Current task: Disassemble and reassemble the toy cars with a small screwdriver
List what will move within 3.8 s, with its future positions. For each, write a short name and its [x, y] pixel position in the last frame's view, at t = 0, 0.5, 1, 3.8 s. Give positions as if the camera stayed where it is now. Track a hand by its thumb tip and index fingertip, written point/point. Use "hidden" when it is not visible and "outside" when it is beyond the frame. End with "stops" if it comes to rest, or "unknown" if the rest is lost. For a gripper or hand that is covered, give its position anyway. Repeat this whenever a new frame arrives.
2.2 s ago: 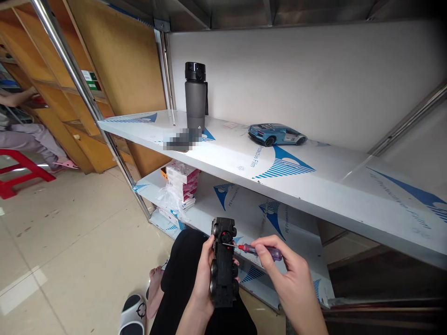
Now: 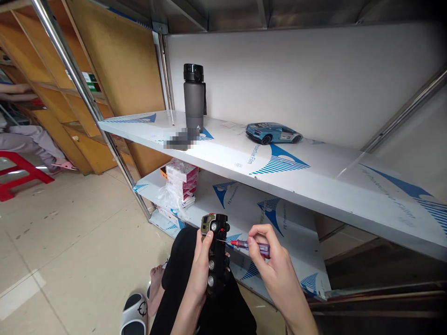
small purple and red screwdriver: [247, 246] [242, 243] [239, 240] [238, 236]
left hand: [215, 229]/[215, 230] [214, 230]/[211, 228] [210, 227]/[208, 226] [205, 226]/[206, 224]
right hand: [250, 238]/[249, 242] [245, 233]/[243, 242] [244, 232]/[240, 238] [246, 228]/[242, 229]

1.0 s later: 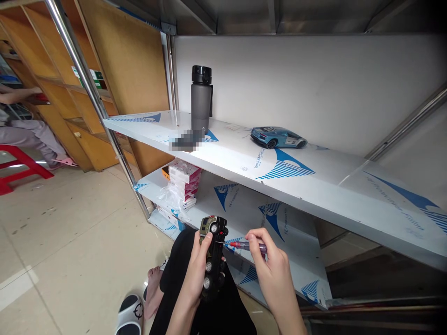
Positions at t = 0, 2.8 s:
right hand: [250, 238]/[246, 244] [252, 234]/[247, 234]

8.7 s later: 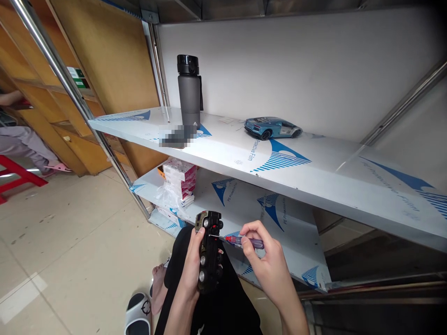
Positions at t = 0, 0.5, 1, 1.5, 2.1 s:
small purple and red screwdriver: [240, 241] [242, 241] [318, 212] [334, 175] [321, 172]
right hand: [242, 237]/[241, 240] [246, 233]/[244, 240] [331, 218]/[314, 205] [337, 173]/[323, 175] [322, 173]/[308, 167]

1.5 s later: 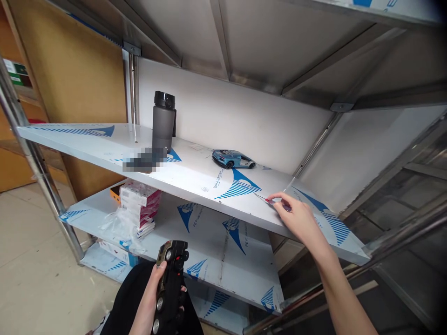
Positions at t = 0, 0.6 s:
right hand: [276, 201]/[268, 202] [267, 200]/[259, 195]

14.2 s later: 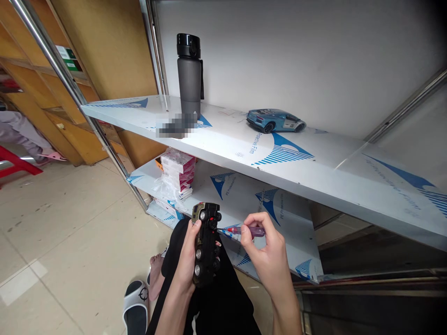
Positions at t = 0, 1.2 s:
small purple and red screwdriver: [240, 231] [252, 228]
right hand: [244, 225]/[245, 230] [261, 221]/[257, 226]

